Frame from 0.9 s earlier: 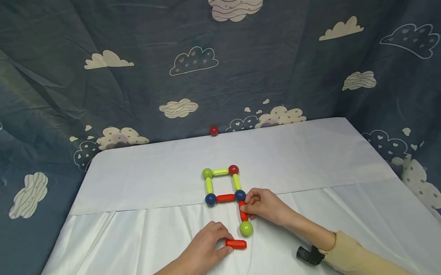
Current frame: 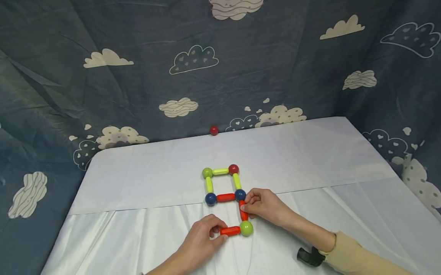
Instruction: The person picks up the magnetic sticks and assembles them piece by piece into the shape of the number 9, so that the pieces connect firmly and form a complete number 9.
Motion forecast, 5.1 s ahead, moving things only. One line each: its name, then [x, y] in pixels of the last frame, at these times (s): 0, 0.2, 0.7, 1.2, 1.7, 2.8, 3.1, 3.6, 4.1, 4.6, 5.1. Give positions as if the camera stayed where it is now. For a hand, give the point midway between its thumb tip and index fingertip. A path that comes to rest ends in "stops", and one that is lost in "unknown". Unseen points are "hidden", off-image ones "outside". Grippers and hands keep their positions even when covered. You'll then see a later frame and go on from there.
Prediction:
red magnetic ball: [214, 131] [214, 131] [214, 131] [214, 131] [214, 131] [209, 132] [204, 143] [203, 212] [214, 229] stops
left hand: [233, 232] [233, 230] [233, 229] [225, 181] [214, 139] [215, 132] [211, 143] [211, 212] [221, 229] stops

